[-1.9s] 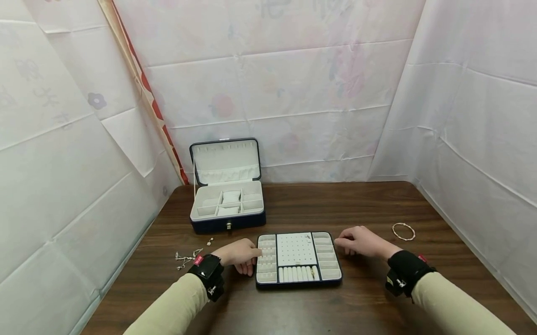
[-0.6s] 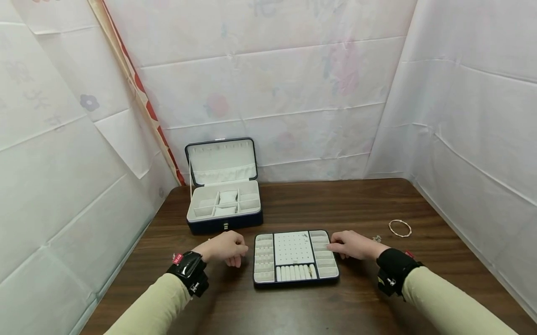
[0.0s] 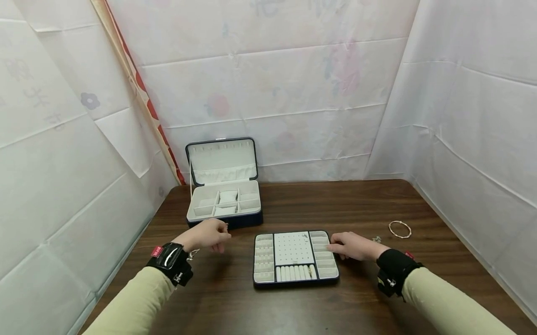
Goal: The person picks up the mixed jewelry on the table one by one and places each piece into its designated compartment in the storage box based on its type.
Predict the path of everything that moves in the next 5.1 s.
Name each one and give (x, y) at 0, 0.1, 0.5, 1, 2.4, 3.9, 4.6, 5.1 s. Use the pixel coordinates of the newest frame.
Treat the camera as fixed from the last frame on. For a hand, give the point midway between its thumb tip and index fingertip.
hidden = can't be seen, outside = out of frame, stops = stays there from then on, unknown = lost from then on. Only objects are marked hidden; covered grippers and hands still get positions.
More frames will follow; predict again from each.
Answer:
left hand: (220, 241) (218, 240) (209, 238) (203, 240) (202, 244) (203, 241) stops

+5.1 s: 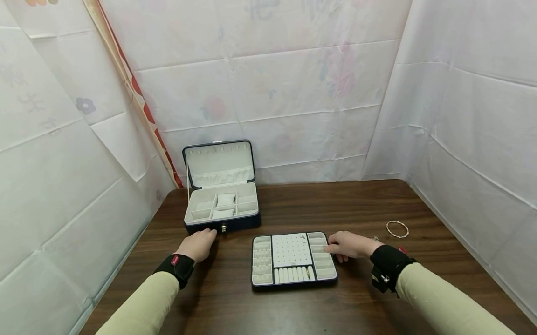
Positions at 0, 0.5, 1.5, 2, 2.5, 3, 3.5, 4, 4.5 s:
small pearl earring: hidden hidden hidden (229, 237) (240, 230) (246, 227) (253, 224) (259, 227) (263, 228)
left hand: (203, 243) (203, 245) (208, 243) (220, 236) (230, 228) (237, 224) (243, 221) (250, 222) (254, 223)

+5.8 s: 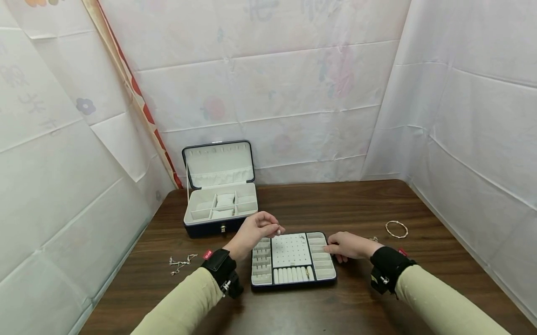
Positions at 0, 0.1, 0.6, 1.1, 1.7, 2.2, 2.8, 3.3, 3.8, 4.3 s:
small pearl earring: (279, 232) (278, 232) (283, 234) (288, 236) (290, 237) (291, 238) (292, 239) (293, 239) (293, 239) hidden
left hand: (270, 227) (271, 226) (276, 230) (280, 231) (285, 235) stops

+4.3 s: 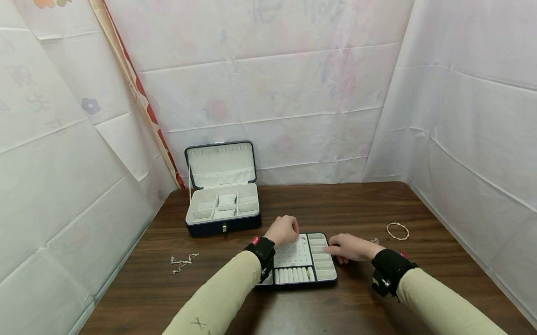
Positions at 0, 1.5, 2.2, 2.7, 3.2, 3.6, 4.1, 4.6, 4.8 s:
left hand: (290, 237) (292, 238) (290, 238) (290, 238) (283, 233) (272, 229) (258, 224) (241, 226) (232, 228)

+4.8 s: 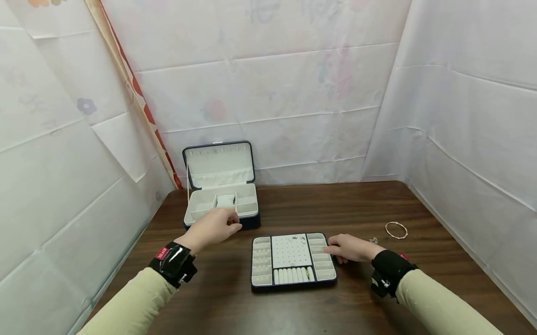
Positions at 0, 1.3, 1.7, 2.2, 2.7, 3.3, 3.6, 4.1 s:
left hand: (232, 228) (183, 247) (176, 250) (172, 253) (168, 258) (160, 264) (159, 264) (157, 258)

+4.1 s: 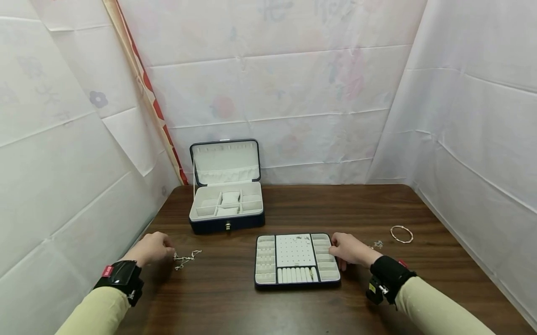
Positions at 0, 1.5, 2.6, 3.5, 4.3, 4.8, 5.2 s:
small pearl earring: (299, 238) (302, 234) (330, 209) stops
navy jewelry tray with white compartments: (297, 260) (302, 255) (323, 224) stops
left hand: (163, 252) (158, 252) (158, 253) (159, 249) (180, 210) (185, 215) (184, 220)
right hand: (325, 252) (329, 246) (354, 231) stops

